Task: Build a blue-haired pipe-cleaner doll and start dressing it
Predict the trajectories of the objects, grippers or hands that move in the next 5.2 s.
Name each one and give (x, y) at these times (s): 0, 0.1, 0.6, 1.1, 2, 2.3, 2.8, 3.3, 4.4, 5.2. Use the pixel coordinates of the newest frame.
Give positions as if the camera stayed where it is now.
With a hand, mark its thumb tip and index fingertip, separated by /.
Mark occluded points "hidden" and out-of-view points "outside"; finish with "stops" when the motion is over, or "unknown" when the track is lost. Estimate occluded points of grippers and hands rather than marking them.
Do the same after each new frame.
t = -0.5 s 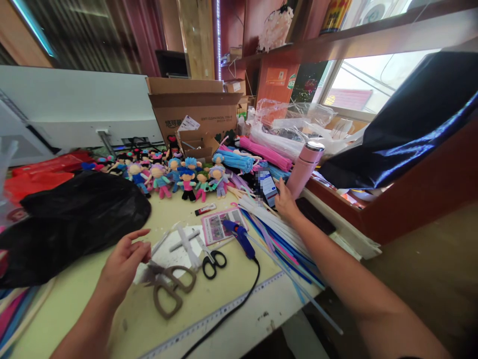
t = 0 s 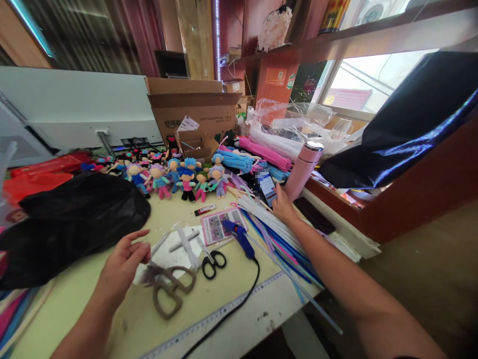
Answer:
left hand: (153, 241)/(150, 233) (153, 242)/(150, 233) (153, 244)/(152, 235) (159, 252)/(157, 253) (155, 249)/(154, 250) (157, 254)/(149, 262) (155, 260)/(150, 264) (156, 260)/(150, 263) (152, 262)/(147, 263) (152, 260)/(146, 264)
right hand: (274, 200)/(276, 181) (275, 199)/(276, 181) (280, 184)/(278, 180) (155, 189)/(160, 187) (151, 250)/(148, 248) (150, 258)/(158, 259) (144, 265)/(155, 263) (146, 261)/(155, 262) (140, 265)/(148, 265) (137, 265)/(148, 264)

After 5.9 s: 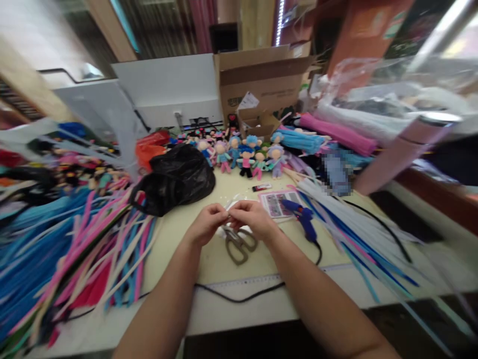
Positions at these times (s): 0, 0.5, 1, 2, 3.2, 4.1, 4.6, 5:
left hand: (229, 214)/(222, 219) (225, 220)/(222, 223) (219, 211)/(219, 218) (227, 206)/(236, 204) (212, 197)/(238, 202) (207, 195)/(232, 200) (209, 197)/(234, 197) (225, 206)/(225, 208)
right hand: (226, 213)/(229, 215) (223, 219)/(222, 220) (229, 209)/(229, 211) (241, 203)/(236, 206) (240, 202)/(235, 203) (236, 203)/(233, 202) (246, 195)/(247, 198) (235, 202)/(236, 208)

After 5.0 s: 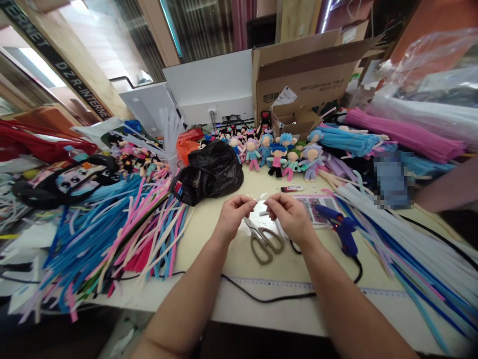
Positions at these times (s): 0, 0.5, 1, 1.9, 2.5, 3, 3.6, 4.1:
left hand: (256, 203)/(255, 205) (261, 209)/(252, 211) (262, 217)/(250, 215) (225, 194)/(249, 200) (236, 189)/(250, 193) (257, 207)/(256, 194) (254, 203)/(248, 186) (261, 206)/(257, 191)
right hand: (267, 200)/(267, 206) (260, 212)/(261, 214) (259, 220)/(260, 222) (265, 207)/(267, 213) (262, 209)/(261, 217) (259, 207)/(256, 208) (265, 201)/(263, 202) (270, 204)/(267, 205)

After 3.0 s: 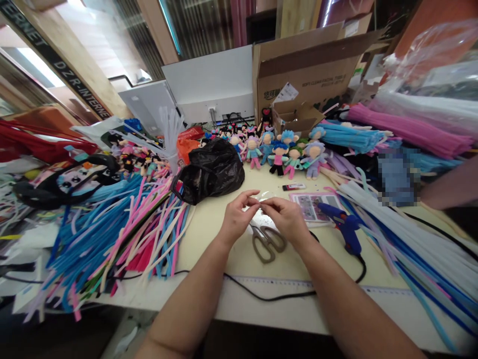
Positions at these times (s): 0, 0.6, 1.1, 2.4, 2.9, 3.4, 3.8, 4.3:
left hand: (260, 205)/(259, 193) (257, 202)/(250, 185) (264, 204)/(259, 190) (251, 227)/(260, 227) (248, 228)/(258, 228) (246, 237)/(256, 235) (246, 238)/(261, 237) (254, 240)/(266, 240)
right hand: (262, 205)/(259, 206) (268, 199)/(266, 200) (273, 202)/(270, 203) (265, 214)/(265, 217) (263, 214)/(264, 215) (263, 221)/(264, 223) (270, 205)/(271, 209) (262, 210)/(264, 217)

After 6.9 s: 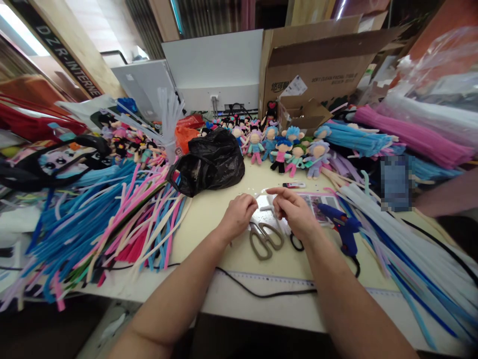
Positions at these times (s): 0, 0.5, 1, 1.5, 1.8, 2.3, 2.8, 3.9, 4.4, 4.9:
left hand: (257, 205)/(255, 210) (260, 210)/(260, 214) (257, 209)/(260, 207) (258, 206)/(256, 196) (250, 198)/(252, 192) (235, 189)/(238, 188) (236, 191)/(238, 191) stops
right hand: (276, 200)/(269, 193) (268, 201)/(266, 197) (267, 207)/(262, 204) (258, 207)/(253, 212) (263, 179)/(259, 186) (307, 87)/(309, 90) (303, 99)/(298, 98) (296, 107)/(294, 104) (292, 115)/(293, 110) (297, 101)/(297, 98)

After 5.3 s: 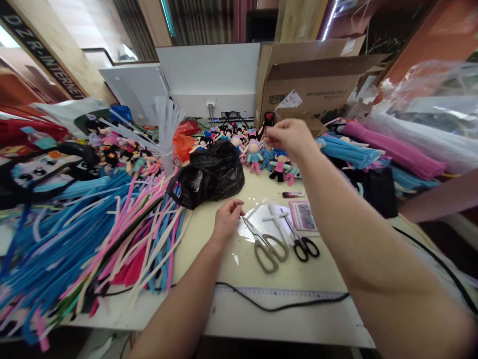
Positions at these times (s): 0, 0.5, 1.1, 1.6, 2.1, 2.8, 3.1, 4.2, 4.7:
white pipe-cleaner cross: (276, 219) (276, 219) (269, 205) (264, 209) (263, 209) (264, 208) (262, 209) (259, 206) (258, 206)
left hand: (241, 206)/(244, 204) (246, 212)/(248, 214) (265, 204)/(269, 209) (267, 210)/(266, 211) (268, 211)/(266, 216) (267, 210)/(264, 217) (265, 208)/(263, 214) (268, 214)/(258, 196) (265, 214)/(248, 187)
right hand: (268, 130)/(273, 133) (284, 213)/(283, 206) (276, 215)/(278, 196) (265, 219)/(268, 214) (268, 216)/(268, 221) (269, 218)/(269, 222) (265, 218)/(267, 216) (268, 216)/(267, 218) (268, 217)/(266, 222)

